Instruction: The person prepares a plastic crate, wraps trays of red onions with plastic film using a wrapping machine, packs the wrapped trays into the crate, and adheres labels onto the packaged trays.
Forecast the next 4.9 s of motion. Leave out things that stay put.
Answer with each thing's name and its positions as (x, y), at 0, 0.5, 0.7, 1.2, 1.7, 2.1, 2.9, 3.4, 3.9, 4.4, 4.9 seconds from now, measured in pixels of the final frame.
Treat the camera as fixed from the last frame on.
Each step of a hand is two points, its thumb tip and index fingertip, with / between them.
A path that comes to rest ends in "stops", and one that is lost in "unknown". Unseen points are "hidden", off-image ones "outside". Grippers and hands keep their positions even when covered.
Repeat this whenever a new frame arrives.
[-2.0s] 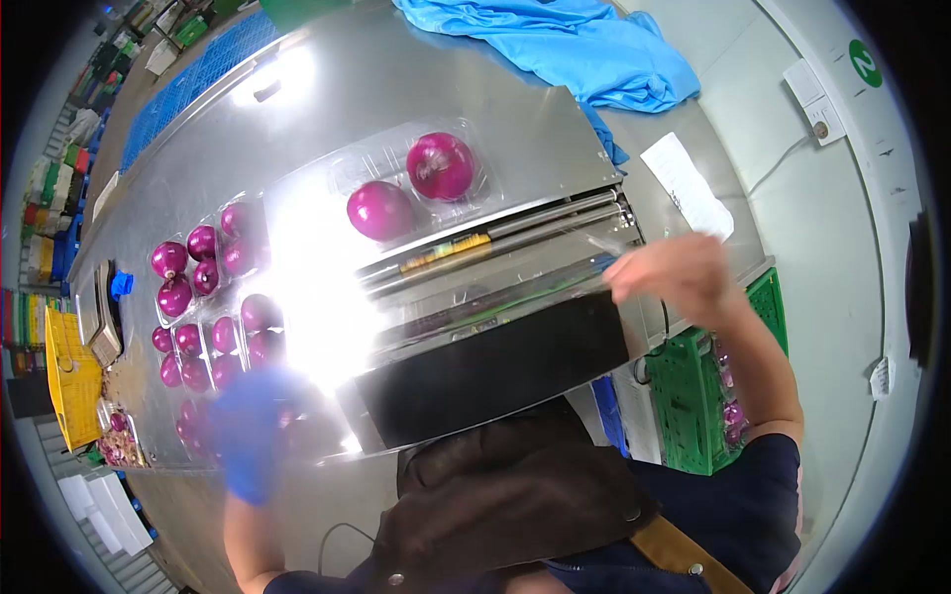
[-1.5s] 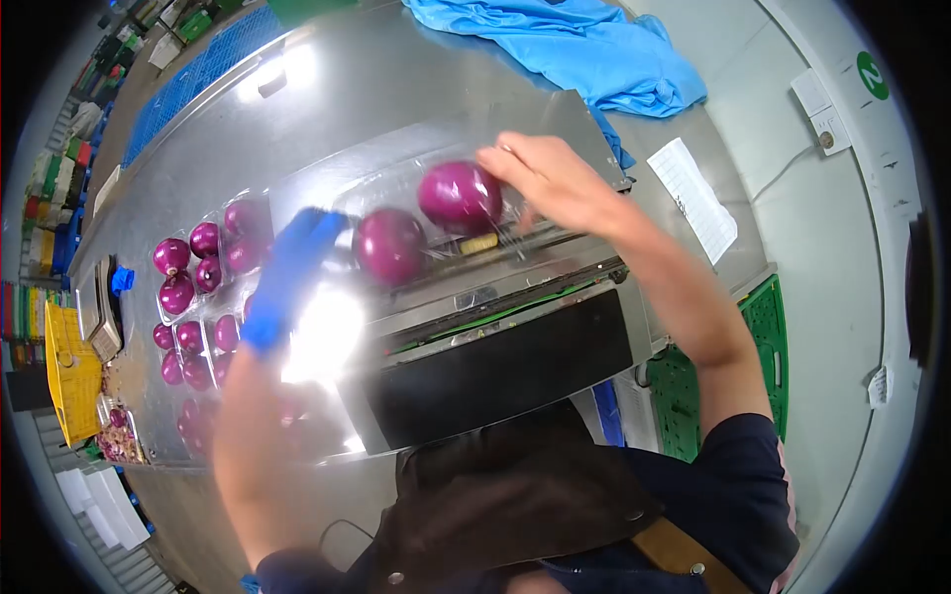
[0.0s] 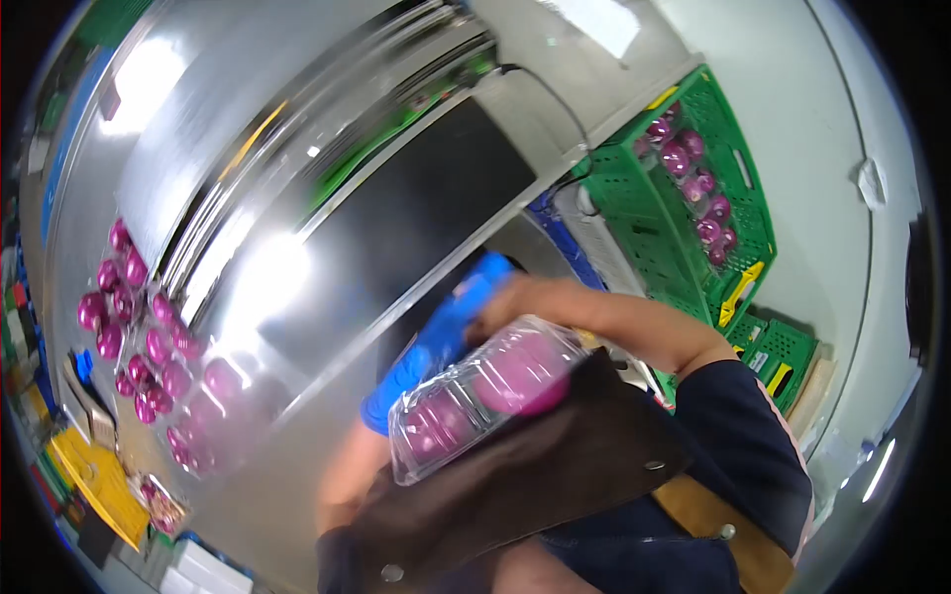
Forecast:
clear tray of two red onions: (483, 398) (688, 209) (706, 181) (649, 177) hidden hidden hidden hidden hidden hidden hidden
clear tray of two red onions: (100, 326) (100, 326) (100, 326) (100, 326) (100, 326) (100, 326) (93, 341) (125, 149) (176, 101) (176, 101) (265, 241)
left hand: (438, 339)/(452, 330) (577, 243)/(589, 243) (594, 210)/(597, 216) (528, 197)/(539, 200) (164, 408)/(164, 396) (130, 332)/(135, 329) (134, 353)/(134, 346) (121, 227)/(129, 230) (163, 280)/(153, 226) (25, 226)/(27, 198) (161, 270)/(190, 276)
right hand: (461, 334)/(467, 328) (690, 194)/(665, 192) (731, 188)/(708, 185) (663, 181)/(637, 190) (676, 70)/(671, 61) (133, 223)/(126, 225) (90, 345)/(84, 306) (115, 143)/(166, 59) (373, 51)/(319, 55) unknown

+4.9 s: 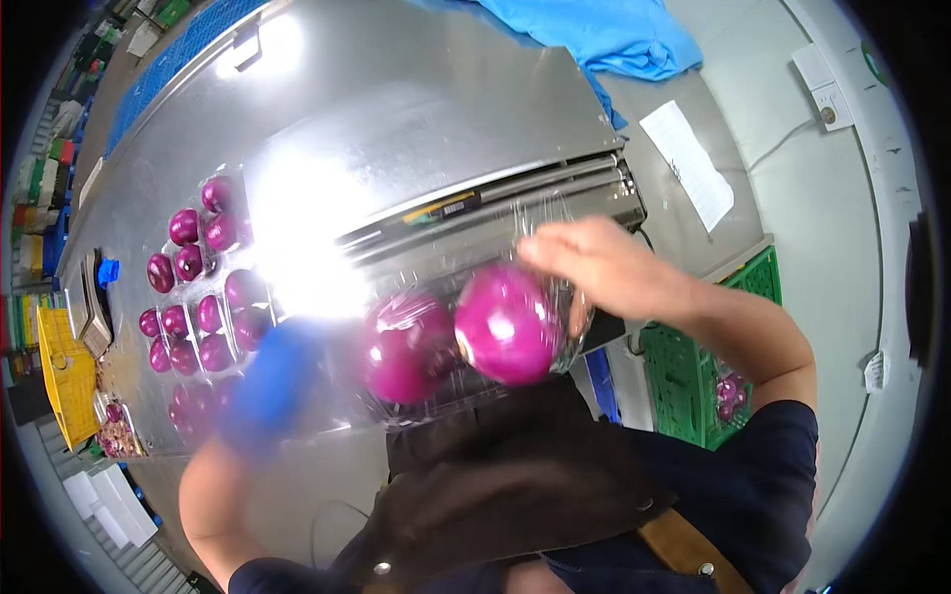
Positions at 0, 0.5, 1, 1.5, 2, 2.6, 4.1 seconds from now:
clear tray of two red onions: (461, 337) (467, 352) (474, 423) (520, 503) (628, 478) (712, 394) hidden
left hand: (325, 302)/(347, 317) (326, 354)/(336, 367) (410, 421)/(410, 417) (500, 396)/(502, 357) (625, 405)/(620, 383) (674, 368)/(656, 373) (285, 392)/(237, 383)
right hand: (522, 238)/(532, 271) (555, 280)/(558, 291) (529, 382)/(533, 382) (506, 462)/(497, 453) (625, 506)/(615, 436) (744, 399)/(727, 391) (548, 267)/(528, 265)

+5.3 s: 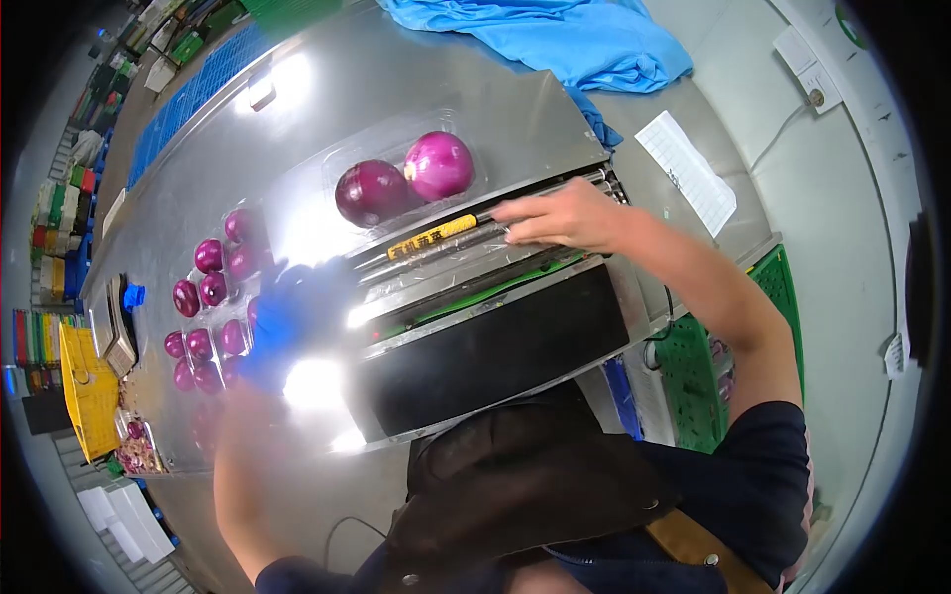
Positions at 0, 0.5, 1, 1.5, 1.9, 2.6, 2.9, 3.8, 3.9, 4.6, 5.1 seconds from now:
clear tray of two red onions: (404, 180) (404, 180) (466, 373) (482, 401) (493, 442) (625, 470) (746, 404) (716, 400) hidden hidden hidden
left hand: (316, 314)/(340, 284) (268, 152)/(271, 126) (367, 363)/(386, 381) (352, 407)/(355, 424) (450, 430)/(464, 419) (651, 412)/(658, 409) (668, 382)/(664, 378) (557, 377)/(554, 366) (402, 396)/(407, 380) (284, 417)/(234, 407) (243, 400)/(194, 381)
right hand: (536, 235)/(514, 234) (442, 83)/(466, 76) (504, 290)/(529, 313) (576, 316)/(592, 346) (511, 408)/(506, 402) (646, 449)/(635, 420) (778, 403)/(759, 403) (735, 414)/(725, 418) (743, 415)/(740, 419) (684, 287)/(675, 276) (656, 307)/(643, 302)

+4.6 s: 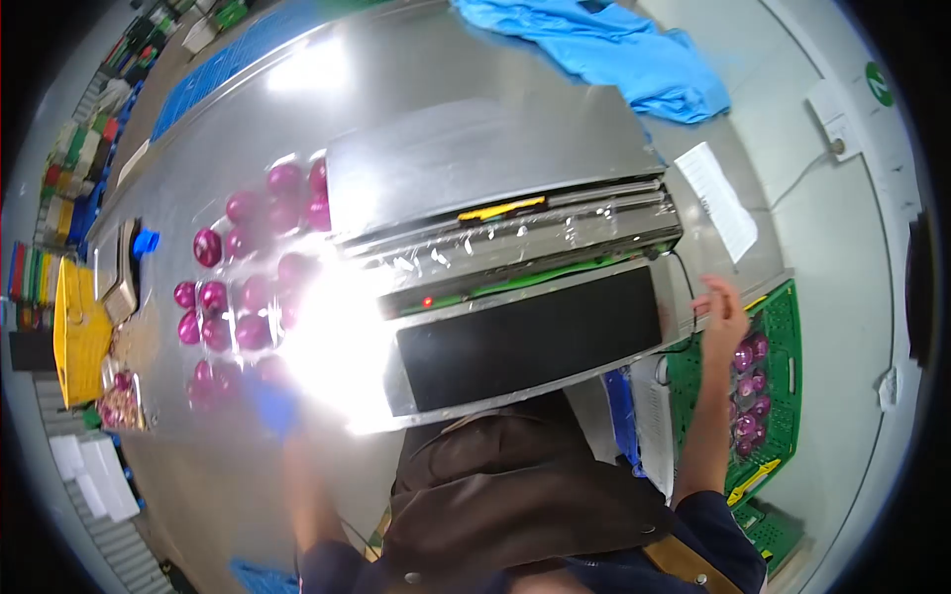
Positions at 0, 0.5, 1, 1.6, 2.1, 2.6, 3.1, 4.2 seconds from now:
clear tray of two red onions: (273, 386) (264, 403) (483, 149) (469, 154) (469, 154) (471, 178) (511, 328) (556, 479)
left hand: (298, 384)/(245, 366) (270, 352)/(217, 323) (501, 189)/(520, 99) (331, 262)/(377, 230) (258, 272)/(276, 249) (387, 167)/(389, 165) (421, 312)/(428, 318) (524, 377)/(526, 369)
right hand: (718, 292)/(711, 282) (696, 306)/(686, 299) (640, 254)/(631, 246) (600, 222)/(590, 215) (677, 158)/(661, 149) (536, 122)/(554, 154) (582, 279)/(586, 284) (531, 441)/(531, 448)

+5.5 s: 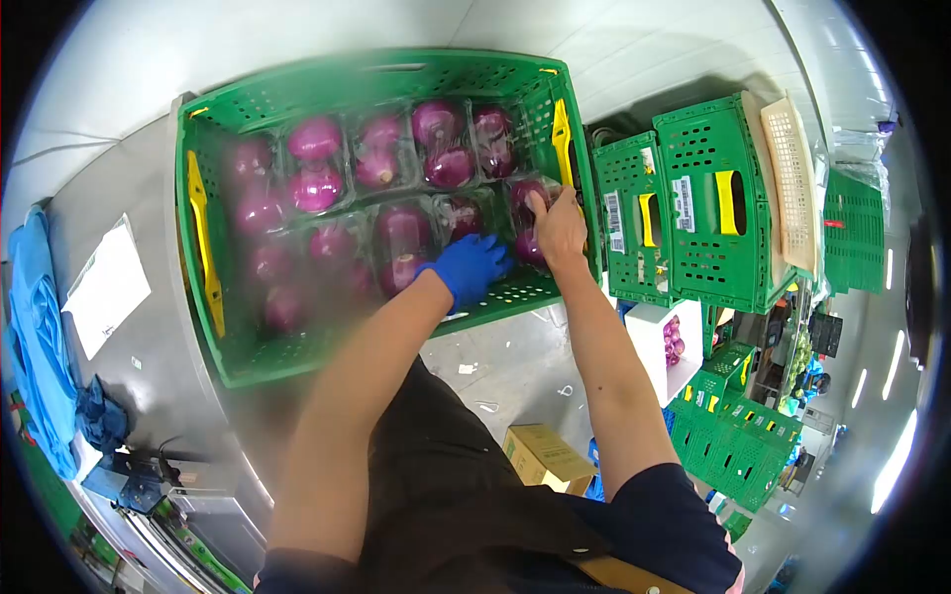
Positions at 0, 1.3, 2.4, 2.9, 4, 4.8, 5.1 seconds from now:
clear tray of two red onions: (462, 223) (453, 230) hidden (455, 243) stops
clear tray of two red onions: (533, 221) (511, 234) hidden (511, 235) stops
white sheet of green labels: (107, 287) (107, 287) (96, 307) (131, 388) (239, 467) (257, 461) (267, 440)
left hand: (482, 283)/(509, 262) (453, 283)/(487, 269) (169, 463)/(162, 434) (130, 437)/(131, 410) (190, 525)/(151, 492) (190, 527)/(129, 469) (204, 509)/(176, 483)
right hand: (532, 194)/(564, 191) (521, 202)/(535, 216) (111, 239)/(105, 223) (162, 456)/(147, 462) (210, 440)/(187, 431) (272, 404)/(249, 391) (275, 385)/(248, 370)

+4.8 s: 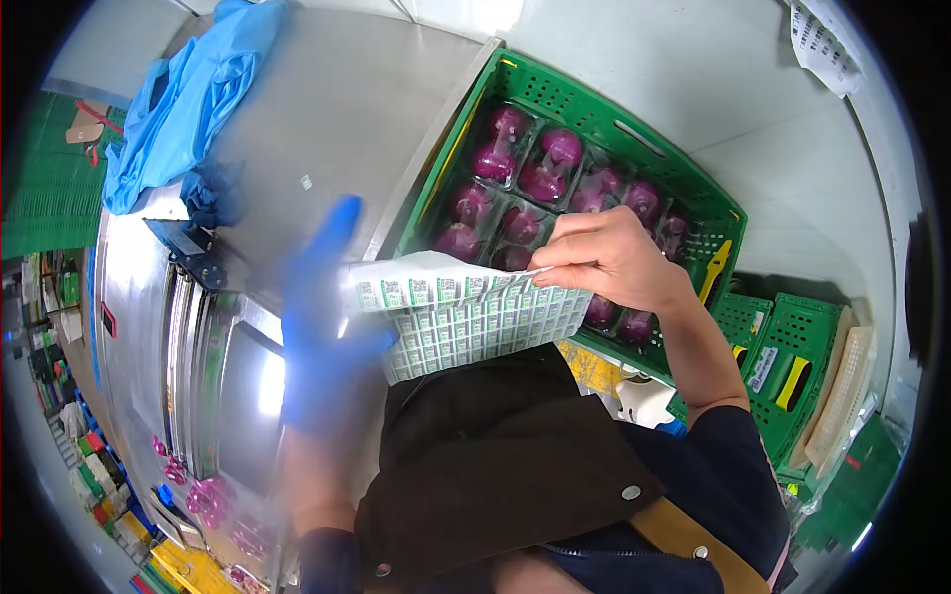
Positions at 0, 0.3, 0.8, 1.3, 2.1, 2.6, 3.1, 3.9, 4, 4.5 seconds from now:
white sheet of green labels: (468, 315) (477, 308) (488, 325) (551, 344) (589, 402) (584, 398) (583, 388) (556, 367) (559, 363) (535, 335)
row of small green labels: hidden hidden hidden hidden (702, 237) (682, 224) (616, 168) (544, 127) (533, 122) hidden
left hand: (377, 316)/(362, 231) (388, 315)/(388, 278) (399, 312)/(387, 300) (482, 307)/(480, 293) (524, 334)/(511, 332) (521, 350)/(514, 339) (516, 348)/(505, 333) (481, 338)/(470, 336) (479, 332)/(470, 331) (472, 311)/(465, 306)
right hand: (546, 284)/(540, 265) (549, 276)/(544, 254) (564, 299)/(575, 291) (544, 291)/(545, 284) (697, 220)/(701, 224) (673, 200)/(677, 202) (624, 174)/(612, 157) (562, 129)/(541, 111) (543, 124)/(523, 112) (489, 171)/(487, 161)

